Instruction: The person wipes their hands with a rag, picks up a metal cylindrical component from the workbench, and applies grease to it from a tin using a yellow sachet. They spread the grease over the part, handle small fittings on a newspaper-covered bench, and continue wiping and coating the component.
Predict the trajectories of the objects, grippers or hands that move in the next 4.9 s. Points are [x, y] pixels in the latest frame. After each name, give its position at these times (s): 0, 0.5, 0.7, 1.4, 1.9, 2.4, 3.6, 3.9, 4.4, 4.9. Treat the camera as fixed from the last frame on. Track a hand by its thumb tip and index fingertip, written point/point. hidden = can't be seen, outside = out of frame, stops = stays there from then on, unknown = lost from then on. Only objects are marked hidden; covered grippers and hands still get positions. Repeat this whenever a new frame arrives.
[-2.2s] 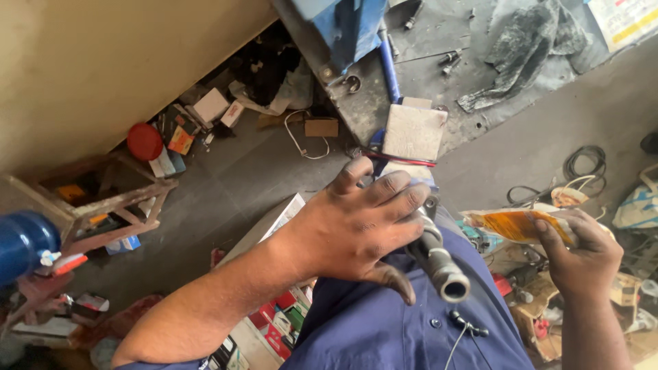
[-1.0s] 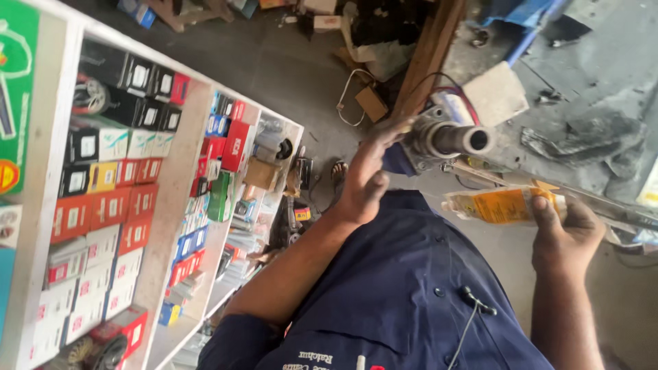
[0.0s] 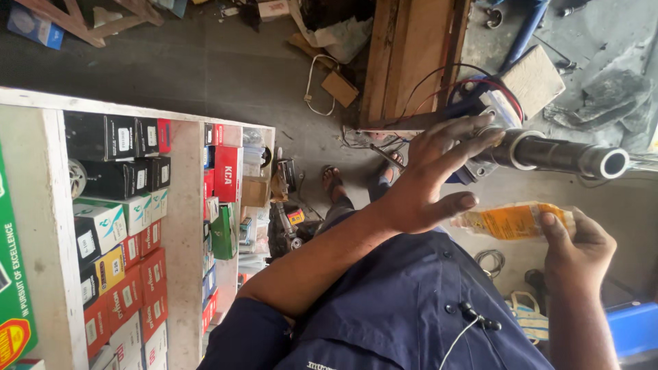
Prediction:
yellow grease sachet: [514, 222] [520, 225] [518, 226] [524, 223] [520, 226] [520, 229] [518, 231] [505, 228] [535, 208] [481, 228]
left hand: [476, 204]/[487, 137] [488, 208]/[491, 136] [484, 196]/[490, 135] [483, 220]/[486, 147] [509, 244]/[497, 159] [495, 230]/[485, 163] [500, 192]/[500, 122] [499, 166]/[502, 113] [485, 107]/[518, 123] [465, 197]/[505, 144]
right hand: [545, 215]/[548, 214] [546, 218]/[550, 217] [547, 220]/[550, 219] [551, 219]/[554, 218] [549, 223]/[550, 223] [548, 225]/[549, 223] [546, 225]/[544, 226] [541, 227]/[547, 217] [533, 204]/[532, 207] [532, 222]/[533, 225]

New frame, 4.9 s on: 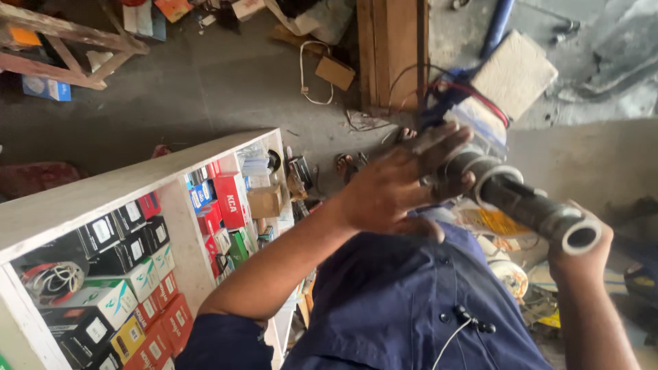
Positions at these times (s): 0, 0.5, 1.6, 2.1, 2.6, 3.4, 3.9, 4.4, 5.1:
yellow grease sachet: [496, 223] [524, 223] [622, 130] [644, 125] [596, 160] [569, 229] [582, 213] [566, 178] [567, 199]
left hand: [441, 239]/[475, 183] [462, 211]/[482, 196] [463, 204]/[480, 183] [462, 189]/[510, 132] [483, 152]/[495, 149] [482, 153]/[509, 175] [426, 188]/[492, 150] [441, 236]/[452, 190] [480, 257]/[477, 193]
right hand: [552, 211]/[555, 213] [556, 218]/[563, 214] outside/[656, 102] outside [638, 154]/[623, 155] [616, 243]/[583, 234] [631, 217]/[606, 208] [617, 176]/[622, 161] [613, 200]/[614, 199]

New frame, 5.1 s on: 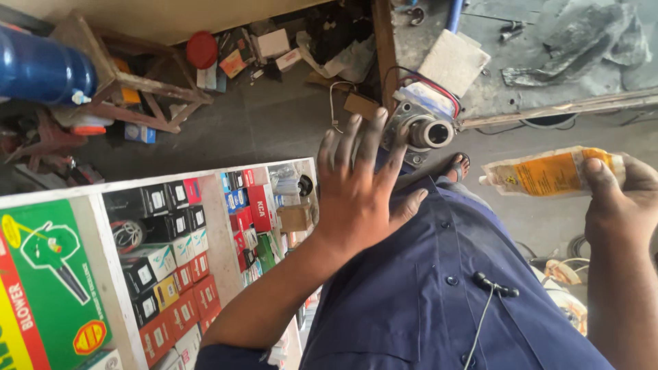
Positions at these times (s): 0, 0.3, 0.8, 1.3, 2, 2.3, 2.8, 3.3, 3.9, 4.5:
yellow grease sachet: [550, 173] [540, 171] [508, 170] [496, 166] [576, 136] [603, 113] [585, 103] [584, 115] [562, 161] [546, 180]
left hand: [423, 191]/[404, 130] [421, 208]/[407, 149] [417, 202]/[397, 139] [391, 172]/[413, 122] [641, 157]/[596, 100] outside/[610, 98] [410, 179]/[383, 144] [394, 148]/[446, 99] [398, 124]/[427, 100] [383, 161]/[423, 118]
right hand: [591, 167]/[596, 168] [580, 163]/[582, 166] [542, 157]/[545, 155] [529, 157]/[529, 154] [594, 135]/[589, 120] [602, 113]/[595, 102] [604, 81]/[602, 83] [619, 92]/[598, 101] [594, 151]/[589, 152] [580, 170]/[600, 161]

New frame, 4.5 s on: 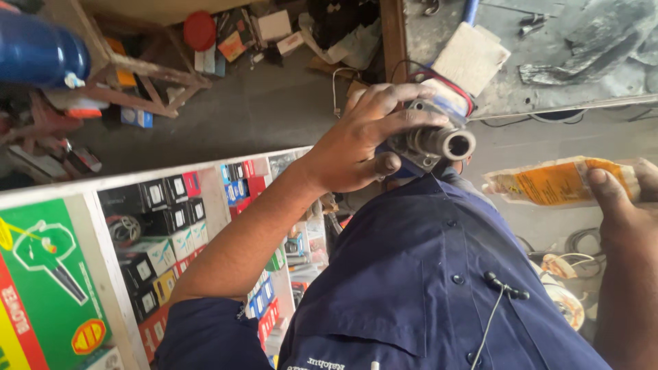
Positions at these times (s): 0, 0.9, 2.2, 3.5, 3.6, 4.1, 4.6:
yellow grease sachet: [557, 183] [541, 121] [622, 68] [608, 78] [614, 76] outside [657, 79]
left hand: [393, 169]/[436, 120] [505, 195]/[429, 139] [467, 161]/[453, 101] [525, 155]/[497, 117] [508, 151]/[475, 104] [480, 168]/[461, 103] [508, 194]/[469, 162]
right hand: [595, 176]/[616, 166] [572, 92]/[577, 92] [647, 29]/[641, 31] [627, 43]/[625, 43] [632, 43]/[629, 44] outside outside

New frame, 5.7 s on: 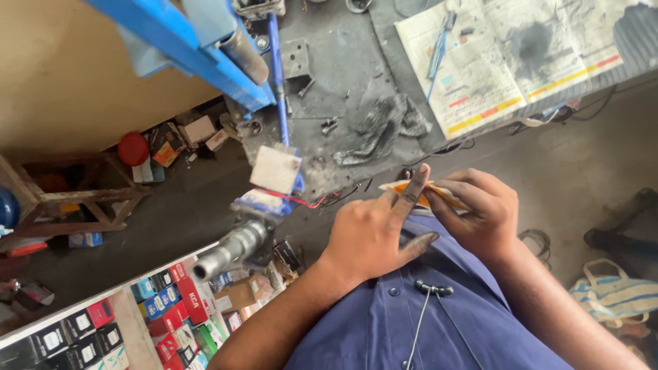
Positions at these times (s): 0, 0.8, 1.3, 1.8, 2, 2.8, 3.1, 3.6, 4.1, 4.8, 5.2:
yellow grease sachet: [427, 194] outside outside stops
dirty grey rag: [382, 127] [395, 118] [380, 115] [500, 71] [504, 83] [428, 148] [427, 131] [407, 122] [385, 79] [432, 24] [432, 24]
short black metal cylinder: hidden outside outside outside outside outside outside outside [493, 14] [517, 84] [523, 71]
blue-handled brush: [439, 53] [439, 53] [439, 53] [439, 53] [439, 53] [439, 53] [439, 53] [439, 53] [439, 53] [431, 66] outside
left hand: [434, 239]/[420, 164] [436, 125]/[418, 94] [387, 114]/[375, 105] [536, 90]/[517, 82] [539, 109]/[520, 73] [407, 143]/[414, 146] [408, 144]/[402, 138] [385, 126]/[381, 115] [408, 121]/[390, 92] [435, 93]/[428, 66] outside
right hand: [431, 194]/[435, 182] outside outside [540, 35]/[498, 57] [544, 6]/[501, 64] [447, 161]/[422, 128] [442, 113]/[435, 102] outside [486, 35]/outside [514, 91]/[525, 53] [529, 79]/[534, 43]

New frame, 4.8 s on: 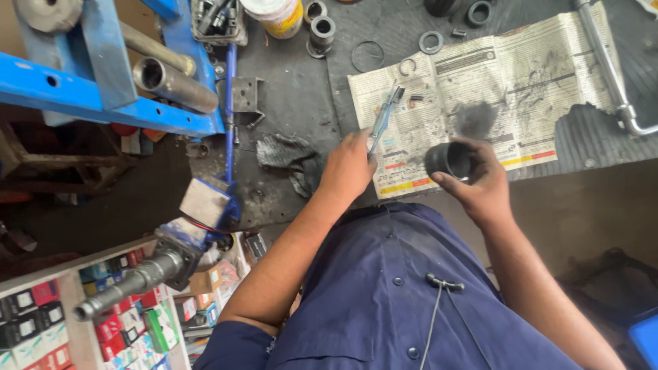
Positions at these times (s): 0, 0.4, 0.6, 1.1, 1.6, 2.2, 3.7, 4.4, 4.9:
short black metal cylinder: [448, 162] [459, 150] [469, 137] [488, 125] [481, 119] [497, 123] [474, 112] [474, 107] [471, 102]
blue-handled brush: [382, 121] [335, 8] outside outside outside [358, 44] [458, 131] [447, 113] [452, 119]
left hand: [372, 155]/[369, 128] [330, 32]/outside outside outside [374, 15]/outside [355, 85]/[349, 59] [434, 156]/[441, 146] [412, 137]/[434, 114] [440, 134]/[463, 115]
right hand: [433, 176]/[453, 140] [450, 167]/[467, 130] [466, 152]/[478, 115] [493, 137]/[499, 101] [487, 133]/[495, 97] [533, 124]/[499, 95] [493, 127]/[474, 87] [489, 125]/[470, 84] [491, 116]/[475, 82]

